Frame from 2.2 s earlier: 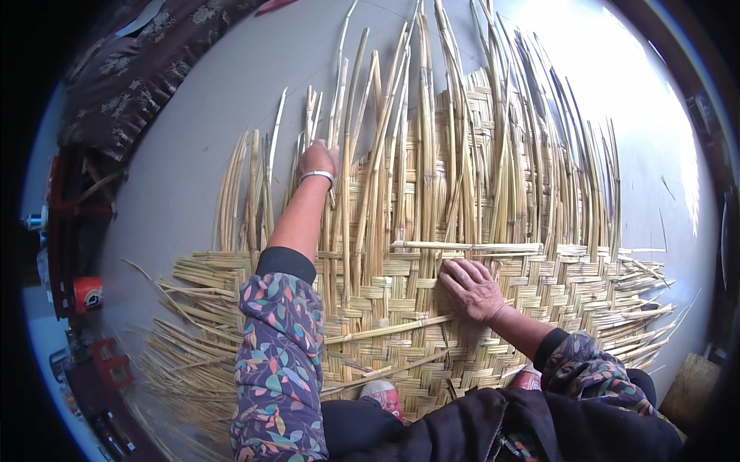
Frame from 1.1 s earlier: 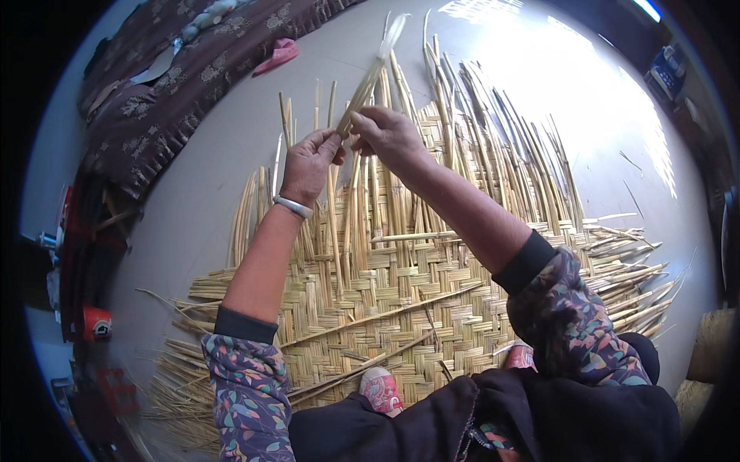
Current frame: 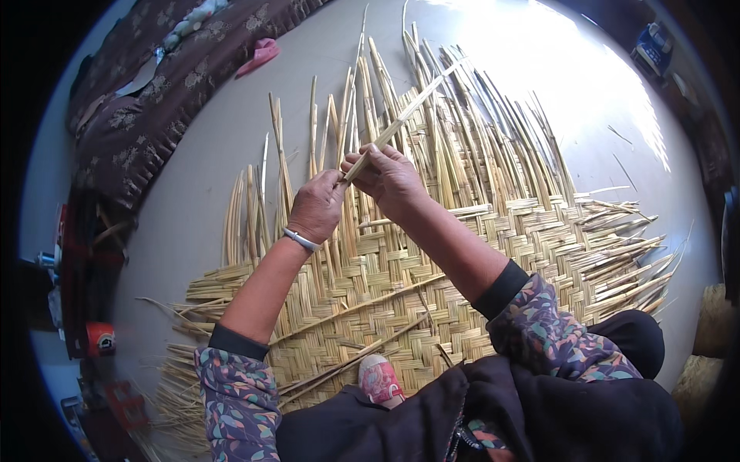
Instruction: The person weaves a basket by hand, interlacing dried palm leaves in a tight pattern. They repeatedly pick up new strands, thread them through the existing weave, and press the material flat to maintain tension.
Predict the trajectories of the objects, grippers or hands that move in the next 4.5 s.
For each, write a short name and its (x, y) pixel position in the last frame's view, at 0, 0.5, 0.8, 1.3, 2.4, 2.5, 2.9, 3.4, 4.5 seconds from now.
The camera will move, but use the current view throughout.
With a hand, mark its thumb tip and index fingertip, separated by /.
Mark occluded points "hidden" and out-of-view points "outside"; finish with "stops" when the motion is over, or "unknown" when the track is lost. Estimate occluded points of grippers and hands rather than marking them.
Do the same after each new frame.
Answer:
pale flat palm strip: (391, 129) (261, 215) (263, 252) (351, 321) stops
long tan palm strip: hidden hidden hidden (343, 187) (337, 128) (334, 121) (304, 47) (345, 118) (329, 309)
left hand: (343, 184)/(341, 181) (232, 136)/(223, 128) (203, 207)/(187, 201) (349, 209)/(340, 205) (341, 139)/(339, 139) (338, 123)/(335, 123) (305, 34)/(314, 36) (360, 31)/(371, 35) (325, 317)/(318, 311)
right hand: (371, 145)/(362, 148) (319, 281)/(321, 280) (412, 310)/(418, 307) (418, 265)/(417, 257) (429, 270)/(419, 261) (428, 270)/(417, 260) (422, 266)/(412, 257) (402, 21)/(388, 22) (416, 277)/(415, 275)

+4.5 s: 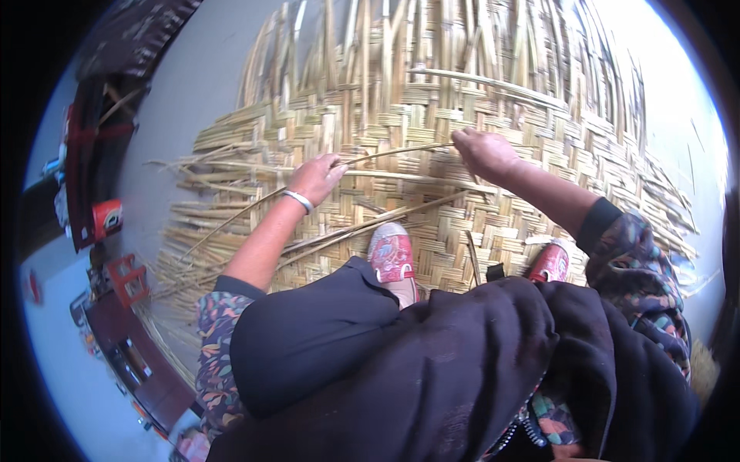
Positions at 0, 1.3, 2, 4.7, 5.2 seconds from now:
long tan palm strip: (353, 161) (381, 162) (381, 145) (573, 73) (561, 79)
left hand: (345, 170)/(339, 163) (363, 170)/(356, 170) (325, 161)/(318, 162) (520, 137)/(517, 130) (533, 135)/(522, 115)
right hand: (463, 148)/(463, 146) (447, 166)/(455, 168) (508, 146)/(518, 146) (548, 109)/(545, 111) (549, 111)/(545, 108)

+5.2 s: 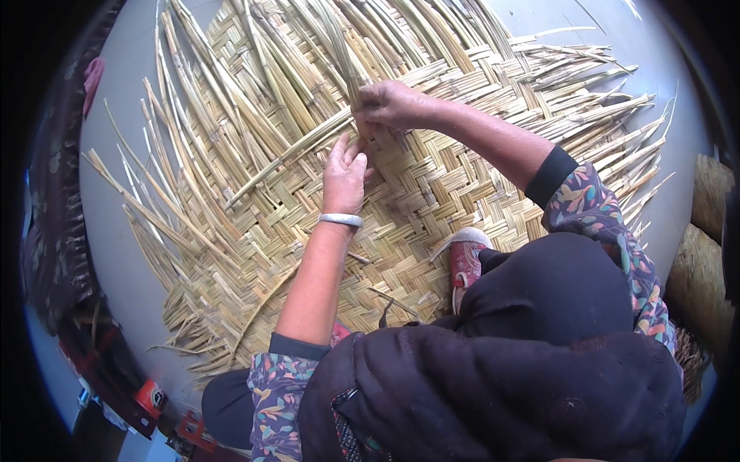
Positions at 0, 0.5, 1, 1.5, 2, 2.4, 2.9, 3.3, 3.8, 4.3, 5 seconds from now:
long tan palm strip: (347, 67) (344, 67) (327, 79) (345, 60) (317, 80) (302, 68) (309, 71) (301, 62) (277, 68) (289, 64) (284, 70)
left hand: (361, 156)/(344, 137) (353, 157)/(344, 136) (345, 131)/(337, 121) (357, 86)/(351, 83) (336, 105)/(336, 104) (339, 98)/(339, 98) (346, 119)/(347, 109) (335, 96)/(336, 95) (323, 91)/(315, 93) (338, 107)/(334, 105) (336, 117)/(335, 111)
right hand: (359, 116)/(357, 112) (360, 119)/(354, 113) (360, 129)/(357, 129) (362, 124)/(362, 124) (365, 138)/(359, 137) (353, 108)/(349, 107) (347, 121)/(346, 111) (347, 98)/(349, 96) (350, 103)/(348, 98) (348, 106)/(346, 101) (356, 109)/(354, 108)

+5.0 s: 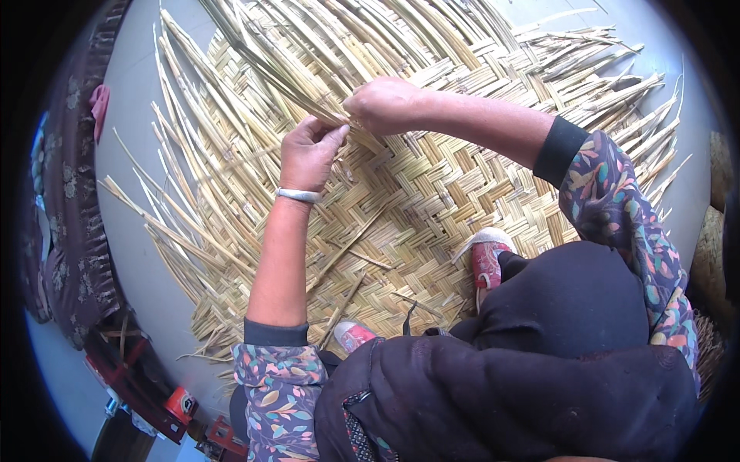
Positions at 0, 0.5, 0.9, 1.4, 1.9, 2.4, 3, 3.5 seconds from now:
long tan palm strip: (289, 85) (287, 72) (288, 80) (275, 82) (285, 71) (291, 69) stops
left hand: (346, 128)/(345, 122) (343, 112)/(341, 112) (333, 93)/(326, 92) (298, 97)/(301, 100) (288, 85)/(291, 85) (306, 86)/(300, 98) (313, 87)/(320, 88) (299, 135)/(294, 126)
right hand: (366, 116)/(365, 116) (360, 104)/(365, 106) (358, 113)/(366, 112) (357, 111)/(358, 113) (355, 109)/(352, 110) (357, 109)/(350, 107) (353, 111)/(353, 108) (362, 123)/(341, 108)

